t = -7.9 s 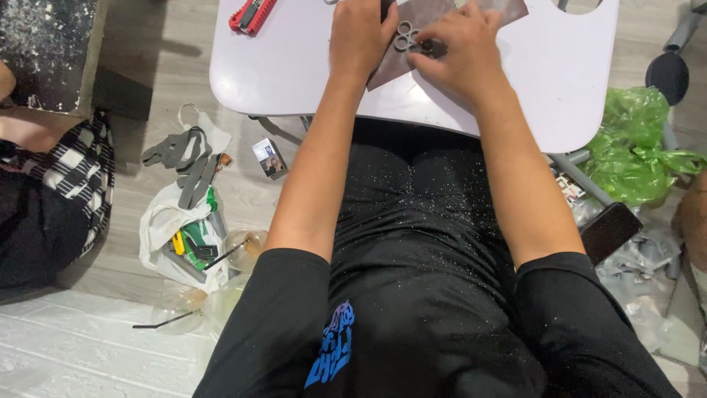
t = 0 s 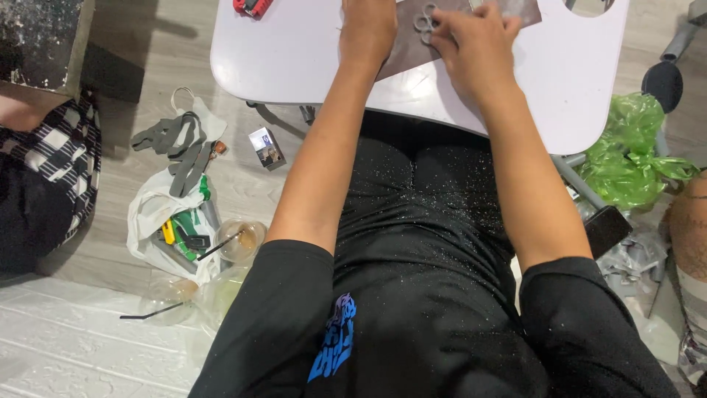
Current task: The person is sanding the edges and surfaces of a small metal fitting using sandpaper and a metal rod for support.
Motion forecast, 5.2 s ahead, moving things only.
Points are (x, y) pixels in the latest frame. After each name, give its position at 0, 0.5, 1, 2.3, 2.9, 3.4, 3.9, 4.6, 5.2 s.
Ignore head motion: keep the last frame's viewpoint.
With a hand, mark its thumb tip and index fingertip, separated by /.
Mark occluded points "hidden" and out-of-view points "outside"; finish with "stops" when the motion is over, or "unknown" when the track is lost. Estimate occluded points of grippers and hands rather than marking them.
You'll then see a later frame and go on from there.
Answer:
small gray three-ring fitting: (428, 24) (427, 38) (410, 45) (408, 37) (433, 36) (424, 41) (410, 26) (415, 38) (434, 19)
right hand: (429, 38)/(425, 17) (429, 52)/(425, 31) (418, 60)/(412, 35) (417, 51)/(421, 52) (436, 48)/(437, 47) (432, 56)/(431, 50) (417, 42)/(420, 41) (422, 52)/(421, 46) (434, 32)/(436, 30)

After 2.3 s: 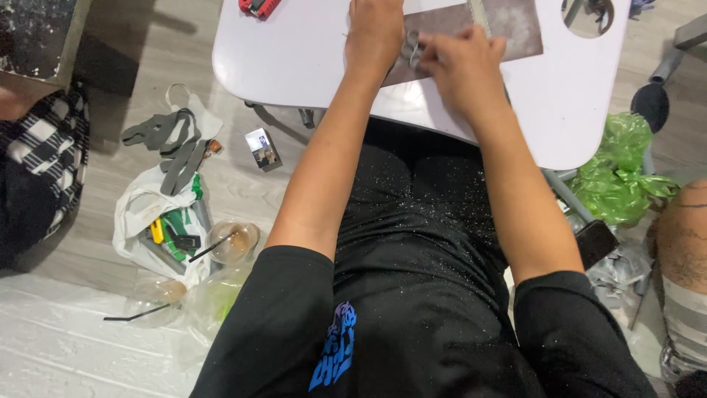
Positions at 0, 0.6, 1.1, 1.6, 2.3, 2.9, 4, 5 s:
small gray three-ring fitting: (414, 50) (438, 50) (430, 54) (416, 39) (421, 51) (440, 34) (415, 40) (442, 43)
right hand: (422, 63)/(426, 65) (441, 62)/(442, 61) (437, 69)/(436, 64) (423, 55)/(426, 54) (427, 65)/(426, 59) (440, 47)/(441, 45) (427, 51)/(425, 54) (442, 59)/(444, 61)

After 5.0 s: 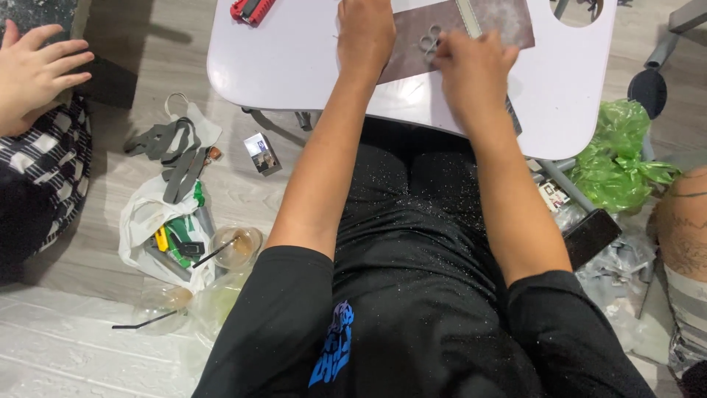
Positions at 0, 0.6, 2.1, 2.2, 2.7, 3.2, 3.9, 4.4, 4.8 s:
small gray three-ring fitting: (432, 43) (402, 52) (436, 39) (426, 62) (412, 56) (404, 49) (429, 54) (407, 45) (404, 45)
left hand: (367, 18)/(382, 0) (367, 21)/(383, 4) (365, 15)/outside (366, 12)/outside (369, 16)/outside (369, 18)/(382, 2) (366, 15)/outside stops
right hand: (432, 58)/(434, 60) (414, 62)/(419, 64) (442, 53)/(444, 56) (433, 66)/(433, 70) (422, 67)/(423, 73) (417, 57)/(418, 60) (436, 64)/(433, 65) (413, 58)/(417, 57) (417, 56)/(417, 58)

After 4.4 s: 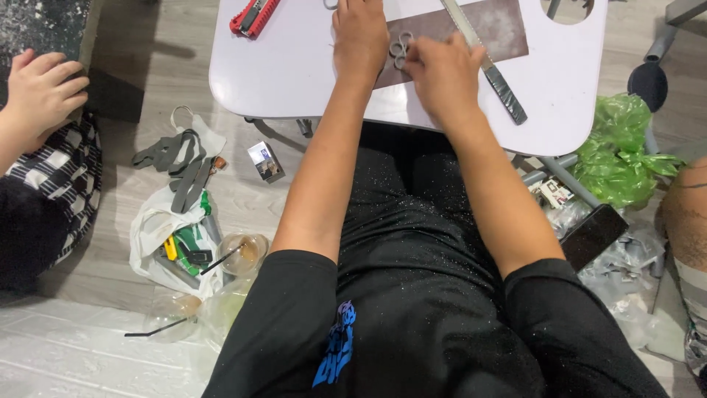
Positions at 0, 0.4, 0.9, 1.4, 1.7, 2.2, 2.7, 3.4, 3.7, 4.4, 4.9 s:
small gray three-ring fitting: (401, 50) (398, 50) (411, 30) (419, 45) (410, 41) (418, 45) (418, 37) (412, 32) (403, 47) (403, 54) (408, 32)
left hand: (363, 22)/outside (363, 23)/outside (360, 21)/outside (361, 21)/outside (359, 22)/outside (358, 22)/outside (359, 23)/outside (362, 22)/outside (363, 23)/outside (363, 21)/outside (362, 20)/(370, 2)
right hand: (407, 62)/(412, 61) (412, 60)/(411, 62) (417, 46)/(414, 45) (421, 59)/(426, 60) (416, 55)/(418, 54) (424, 56)/(423, 61) (423, 51)/(417, 41) (407, 49)/(408, 30) (400, 62)/(400, 38) (405, 67)/(403, 44) (414, 48)/(410, 29)

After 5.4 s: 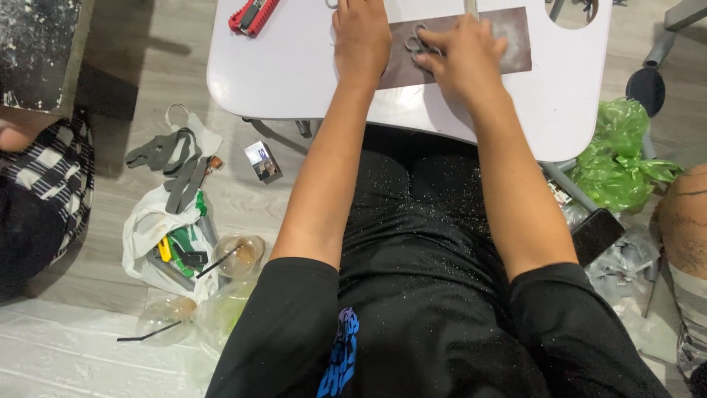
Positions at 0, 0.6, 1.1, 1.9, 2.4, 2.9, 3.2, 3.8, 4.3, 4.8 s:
small gray three-ring fitting: (419, 44) (415, 57) (405, 50) (399, 65) (424, 36) (434, 54) (433, 27) (420, 51) (420, 37) (440, 34)
left hand: (364, 21)/outside (364, 15)/(374, 0) (361, 20)/(376, 3) (361, 23)/(375, 9) (362, 20)/(375, 5) (361, 17)/outside (361, 18)/outside (362, 19)/outside (363, 16)/outside (362, 21)/outside
right hand: (415, 58)/(416, 34) (411, 70)/(418, 47) (406, 60)/(409, 39) (395, 76)/(404, 55) (414, 53)/(425, 33) (421, 57)/(435, 40) (420, 41)/(431, 23) (414, 61)/(421, 43) (416, 48)/(420, 32) (432, 52)/(437, 30)

